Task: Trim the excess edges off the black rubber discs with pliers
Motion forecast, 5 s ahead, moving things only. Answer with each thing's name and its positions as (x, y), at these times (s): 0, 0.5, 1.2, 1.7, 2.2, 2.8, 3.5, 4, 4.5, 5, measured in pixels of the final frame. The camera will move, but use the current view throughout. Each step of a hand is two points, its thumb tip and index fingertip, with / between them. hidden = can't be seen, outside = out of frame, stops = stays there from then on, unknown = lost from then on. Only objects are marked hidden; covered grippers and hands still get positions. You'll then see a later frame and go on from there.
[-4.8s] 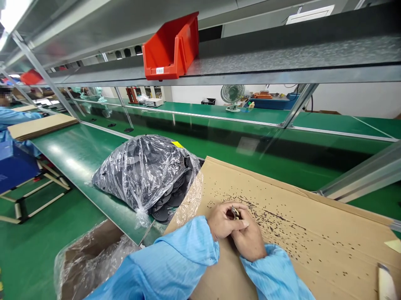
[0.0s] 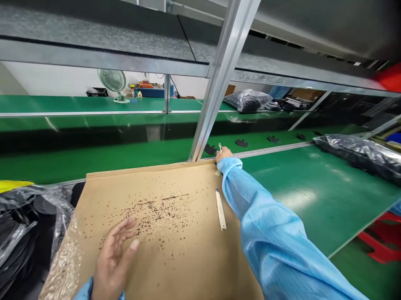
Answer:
small metal cutting pliers: (220, 148) (201, 169) (136, 237) (145, 227) (143, 230) (143, 232) (137, 245) stops
curved black rubber piece: (211, 150) (188, 170) (106, 244) (110, 237) (113, 239) (111, 242) (116, 227) (113, 238) (116, 246) (116, 247)
left hand: (134, 240)/(126, 220) (136, 237)/(130, 220) (116, 235)/(122, 222) (115, 225)/(113, 222) (119, 228)/(115, 227) (118, 231)/(114, 227) (116, 228)/(116, 215) (116, 223)/(117, 227) (121, 228)/(121, 229) (120, 229)/(123, 229)

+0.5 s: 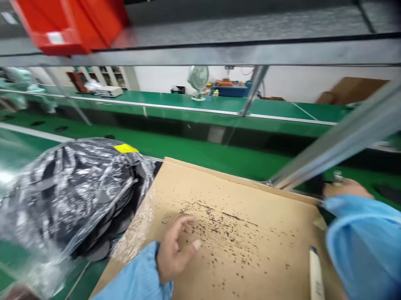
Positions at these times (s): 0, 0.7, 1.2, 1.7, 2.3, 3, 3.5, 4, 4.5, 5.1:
small metal cutting pliers: (295, 206) (199, 243) (206, 236) (204, 239) (202, 239) (199, 253) (194, 247) (192, 249) (192, 246) (227, 238)
curved black rubber piece: (272, 198) (175, 231) (176, 224) (177, 228) (176, 229) (183, 219) (178, 227) (179, 236) (179, 237) (179, 212)
left hand: (196, 241)/(194, 219) (185, 229)/(187, 217) (182, 216)/(179, 212) (184, 221)/(180, 216) (183, 223)/(180, 217) (185, 221)/(183, 207) (182, 214)/(181, 218) (187, 223)/(184, 222) (187, 224)/(186, 223) (181, 217)/(183, 203)

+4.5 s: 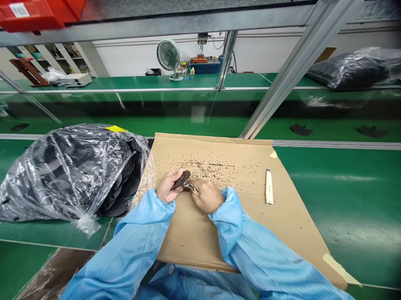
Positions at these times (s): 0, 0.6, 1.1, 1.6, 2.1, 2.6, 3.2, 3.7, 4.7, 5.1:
small metal cutting pliers: (191, 187) (213, 165) (139, 154) (164, 147) (207, 172) (208, 173) (202, 180) (202, 183) (267, 145) (289, 131)
curved black rubber piece: (181, 180) (193, 161) (195, 166) (197, 171) (200, 176) (196, 181) (193, 176) (193, 176) (143, 126) (143, 126)
black rubber disc: hidden hidden (152, 145) (175, 150) (196, 170) (194, 175) (191, 174) (192, 175) (143, 125) (143, 125)
left hand: (185, 170)/(184, 173) (180, 166)/(179, 161) unknown
right hand: (194, 190)/(187, 187) (201, 164)/(204, 157) (133, 164)/(135, 163) (151, 154)/(159, 152) (196, 173)/(197, 173) (193, 177)/(197, 172) (194, 178)/(192, 175) (195, 179)/(191, 178) (259, 141)/(258, 140) (285, 138)/(286, 134)

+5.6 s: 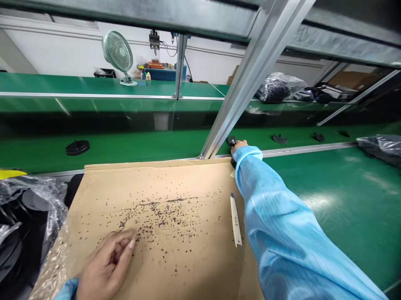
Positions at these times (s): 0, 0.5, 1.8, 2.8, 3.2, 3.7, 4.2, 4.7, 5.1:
small metal cutting pliers: (234, 142) (239, 140) (143, 251) (147, 243) (147, 243) (149, 240) (148, 244) (142, 250) (145, 247)
curved black rubber piece: (231, 141) (232, 141) (75, 282) (82, 290) (82, 289) (84, 287) (88, 263) (100, 259) (100, 254)
left hand: (132, 249)/(132, 236) (130, 242)/(134, 243) (111, 240)/(111, 235) (114, 247)/(117, 235) (113, 247)/(116, 235) (114, 244)/(117, 232) (110, 236)/(108, 226) (116, 231)/(114, 227) (117, 229)/(117, 227)
right hand: (233, 148)/(235, 145) (235, 146)/(235, 145) (134, 256)/(137, 242) (146, 246)/(143, 236) (146, 246)/(145, 234) (148, 244)/(145, 235) (143, 249)/(141, 236) (139, 257)/(136, 241) (141, 253)/(139, 238)

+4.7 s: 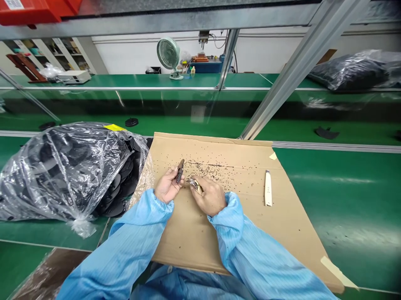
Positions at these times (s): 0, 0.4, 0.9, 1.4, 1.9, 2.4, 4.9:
curved black rubber piece: (180, 171) (181, 167) (181, 168) (178, 166) (180, 178) (180, 182) hidden
left hand: (178, 170)/(178, 167) (179, 169)/(180, 168) (181, 168)/(176, 167) (180, 167)/(170, 170) (181, 172)/(182, 166) (184, 174)/(187, 170) unknown
right hand: (193, 186)/(190, 178) (194, 186)/(192, 178) (194, 185)/(192, 178) (195, 185)/(194, 178) (191, 188)/(189, 180) (190, 193)/(185, 185) (150, 188)/(144, 186)

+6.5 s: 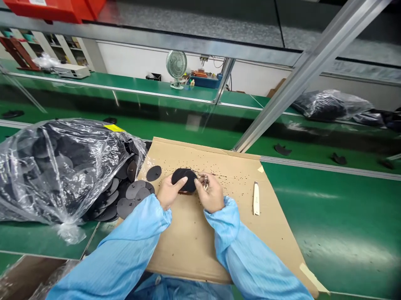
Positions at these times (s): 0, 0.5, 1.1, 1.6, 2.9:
small metal cutting pliers: (204, 182) (206, 185) (207, 185) (201, 191) (211, 182)
curved black rubber piece: (187, 186) (188, 187) (189, 187) (188, 183) (166, 131)
black rubber disc: (184, 178) (187, 180) (188, 183) (187, 181) (166, 129)
left hand: (187, 178)/(186, 173) (191, 184)/(188, 175) (193, 189)/(190, 183) (187, 179)/(188, 181) (180, 178)/(180, 166)
right hand: (198, 181)/(198, 176) (196, 183)/(197, 181) (192, 187)/(197, 185) (194, 187)/(191, 185) (204, 179)/(202, 180)

